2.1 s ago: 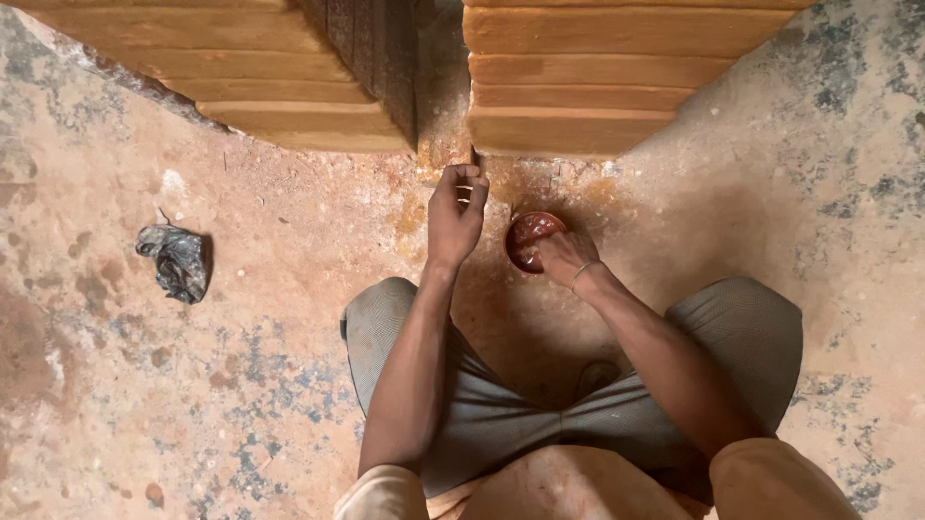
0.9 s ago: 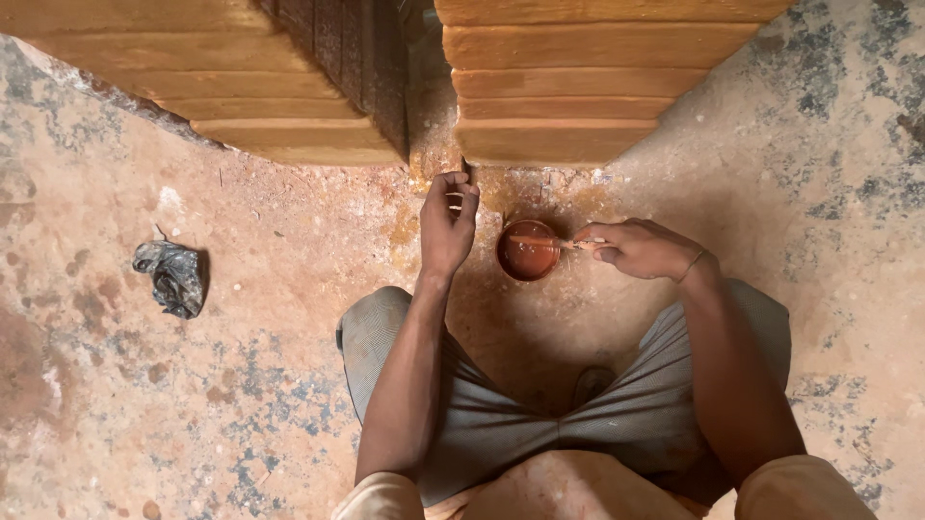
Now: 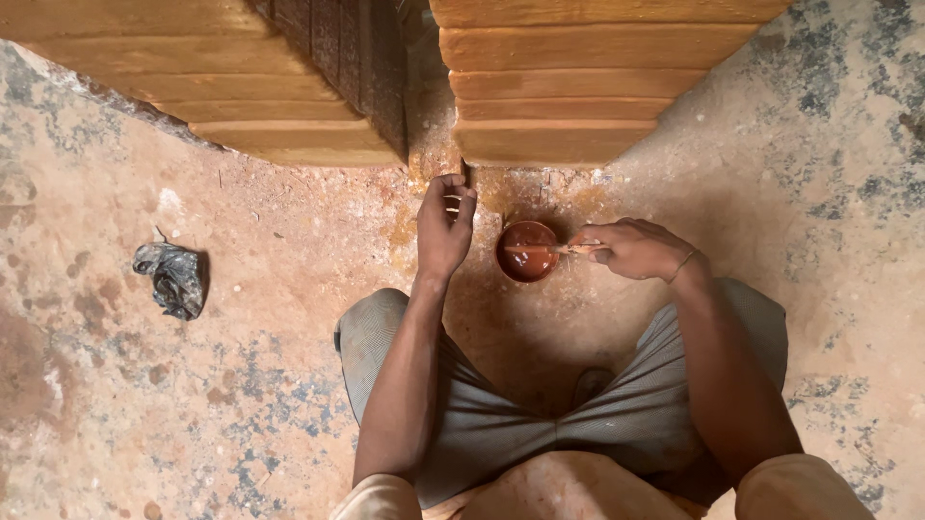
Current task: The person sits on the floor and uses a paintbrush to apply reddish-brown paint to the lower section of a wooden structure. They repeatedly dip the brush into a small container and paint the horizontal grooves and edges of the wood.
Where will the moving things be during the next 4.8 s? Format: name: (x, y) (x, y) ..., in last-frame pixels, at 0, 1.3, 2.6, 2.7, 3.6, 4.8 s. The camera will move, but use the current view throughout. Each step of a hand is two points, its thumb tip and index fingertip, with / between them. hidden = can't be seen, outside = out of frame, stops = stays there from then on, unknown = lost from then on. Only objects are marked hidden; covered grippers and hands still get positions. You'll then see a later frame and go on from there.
paintbrush with wooden handle: (558, 248) (673, 173) (563, 178) (620, 182) (471, 183) (613, 191)
left hand: (471, 192)/(464, 183) (428, 151)/(427, 137) (405, 153)/(433, 131) (409, 150)/(435, 131) (344, 148)/(358, 126) (401, 142)/(412, 126)
right hand: (589, 256)/(573, 243) (676, 236)/(687, 196) (563, 242)/(571, 208) (599, 239)/(622, 205) (478, 237)/(478, 207) (585, 231)/(601, 217)

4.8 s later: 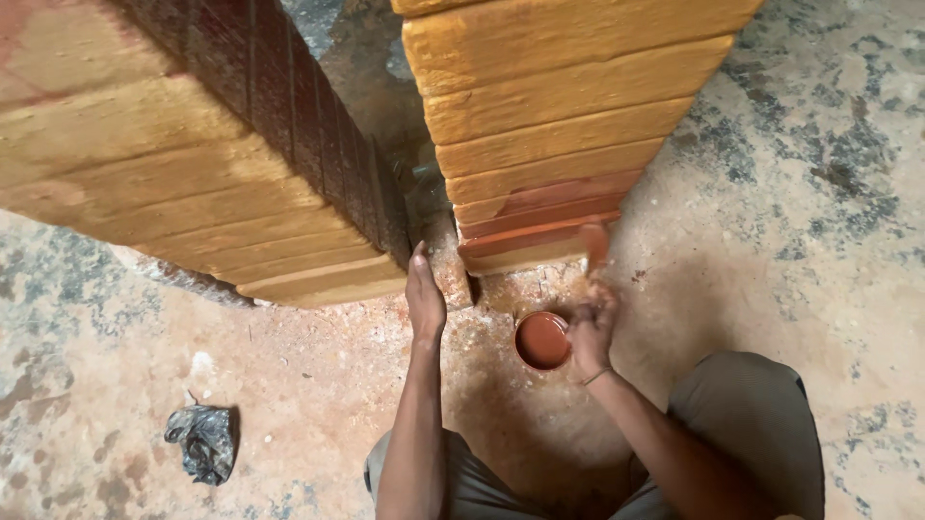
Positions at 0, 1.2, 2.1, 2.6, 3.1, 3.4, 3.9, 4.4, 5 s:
paintbrush with wooden handle: (596, 263) (567, 269) (537, 277) (556, 275) (504, 275) (480, 282) (586, 259) (547, 262) (494, 292)
right hand: (582, 301)/(592, 287) (560, 297)/(558, 287) (540, 307)/(534, 300) (553, 319)/(556, 299) (510, 324)/(513, 306) (497, 329)/(497, 310) (577, 308)/(589, 280) (548, 306)/(552, 284) (511, 327)/(509, 310)

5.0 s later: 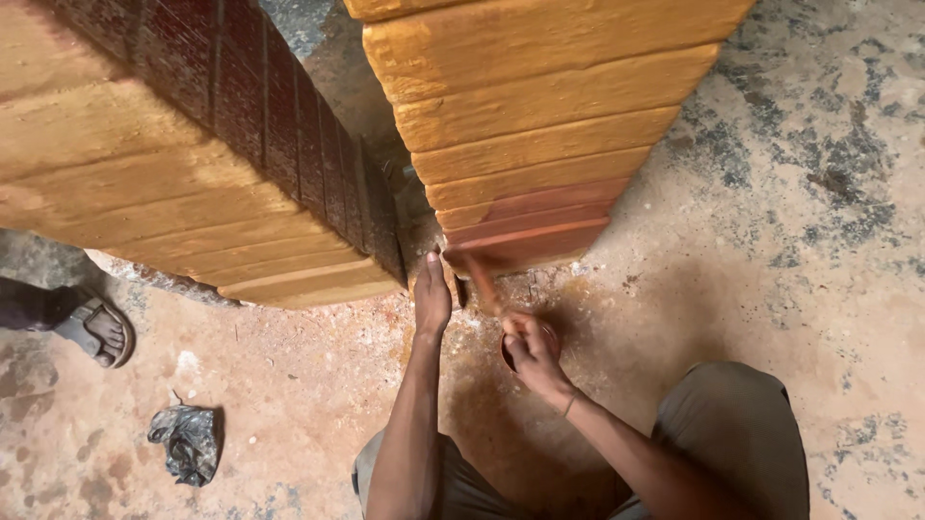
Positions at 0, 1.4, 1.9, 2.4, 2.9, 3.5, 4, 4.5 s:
paintbrush with wooden handle: (490, 296) (633, 243) (450, 276) (570, 248) (459, 274) (650, 251) (480, 280) (650, 244)
left hand: (430, 252)/(434, 245) (414, 256)/(428, 231) (385, 268)/(401, 240) (383, 263)/(398, 239) (383, 263)/(397, 239) (407, 252)/(418, 228) (430, 256)/(436, 227) (432, 257)/(434, 225)
right hand: (507, 332)/(505, 315) (617, 291)/(633, 270) (473, 333)/(474, 300) (565, 307)/(575, 279) (474, 325)/(475, 294) (621, 296)/(641, 273) (516, 327)/(509, 299) (628, 287)/(643, 264)

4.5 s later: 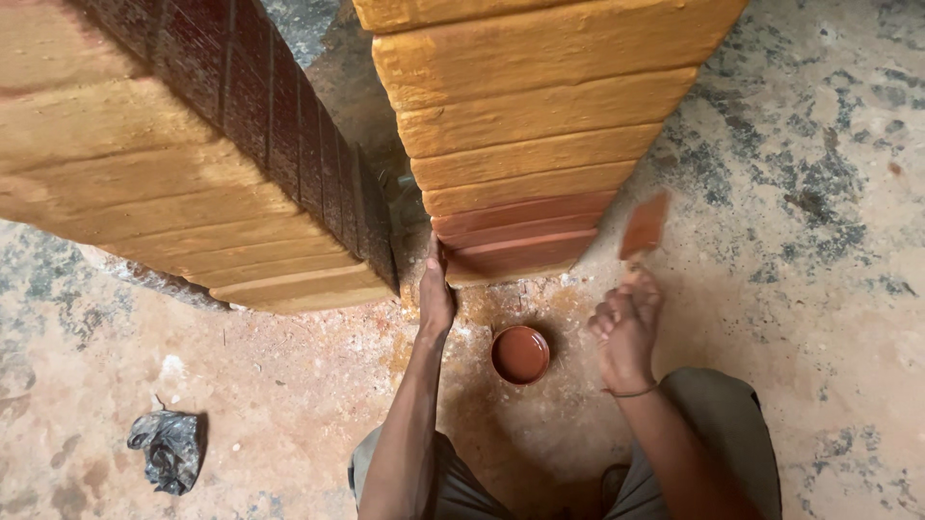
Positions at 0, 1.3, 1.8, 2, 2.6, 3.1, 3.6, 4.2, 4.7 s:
paintbrush with wooden handle: (637, 248) (511, 262) (502, 261) (570, 252) (609, 241) (563, 252) (640, 227) (477, 269) (659, 237)
left hand: (429, 259)/(431, 229) (433, 269)/(431, 238) (410, 273)/(429, 235) (411, 270)/(429, 236) (417, 271)/(426, 236) (419, 268)/(426, 234) (416, 269)/(426, 233) (416, 269)/(425, 236) (426, 267)/(428, 235)
right hand: (617, 289)/(631, 267) (512, 317)/(518, 286) (517, 312)/(516, 284) (567, 312)/(573, 289) (604, 289)/(613, 267) (557, 311)/(564, 281) (625, 286)/(636, 262) (513, 327)/(505, 296) (635, 286)/(651, 266)

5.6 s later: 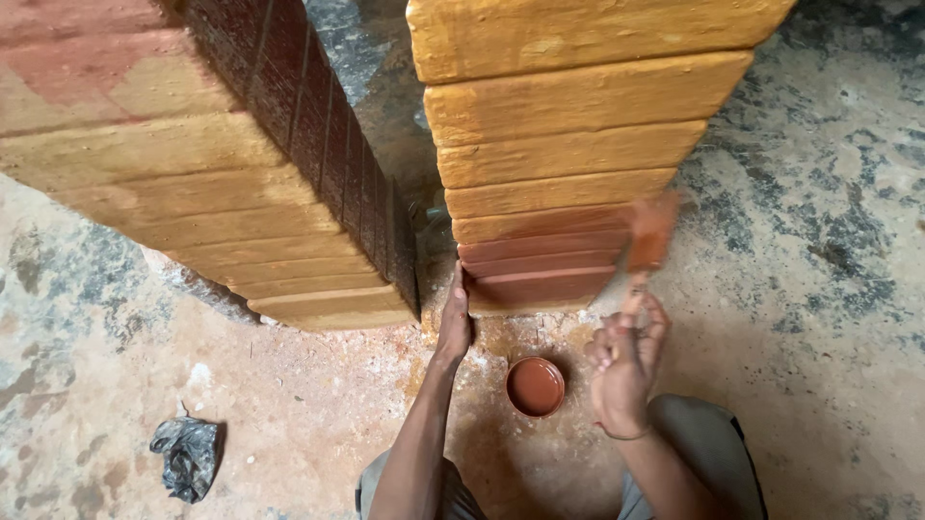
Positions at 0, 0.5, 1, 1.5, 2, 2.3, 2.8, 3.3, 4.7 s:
paintbrush with wooden handle: (645, 260) (513, 284) (644, 269) (537, 278) (598, 270) (630, 268) (457, 291) (647, 276) (625, 263)
left hand: (457, 293)/(455, 260) (459, 293)/(455, 259) (460, 289)/(456, 260) (459, 291)/(453, 261) (459, 289)/(457, 262) (460, 289)/(459, 261) (455, 285)/(473, 275) (465, 286)/(458, 260) (459, 286)/(454, 264)
right hand: (621, 320)/(636, 296) (530, 348)/(531, 318) (627, 321)/(636, 300) (546, 341)/(550, 313) (587, 329)/(595, 304) (611, 323)/(624, 301) (487, 345)/(479, 319) (628, 331)/(640, 308) (609, 335)/(622, 304)

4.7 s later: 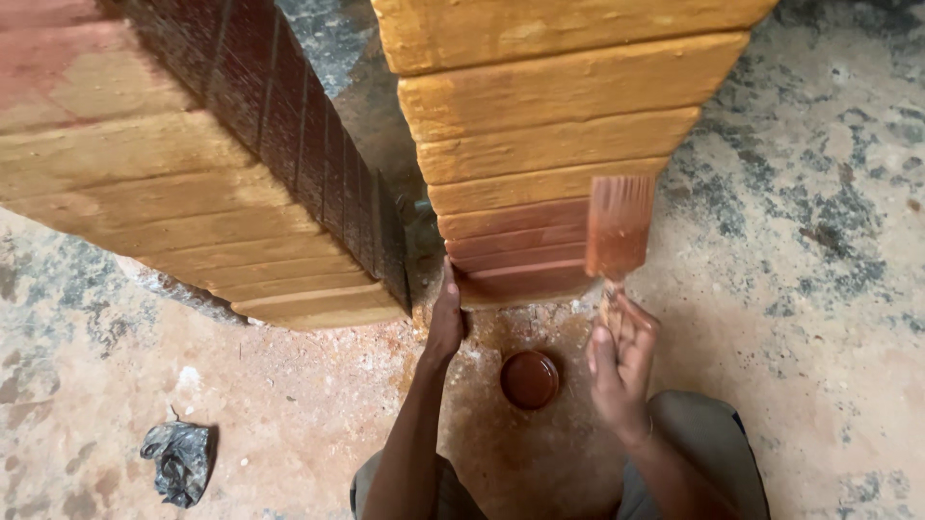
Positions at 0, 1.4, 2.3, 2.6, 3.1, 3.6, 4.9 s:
paintbrush with wooden handle: (614, 257) (607, 283) (564, 315) (574, 269) (503, 309) (532, 250) (536, 289)
right hand: (600, 331)/(612, 299) (618, 337)/(626, 307) (585, 348)/(580, 321) (587, 332)/(588, 295) (526, 362)/(514, 326) (560, 335)/(559, 278) (556, 345)/(557, 312)

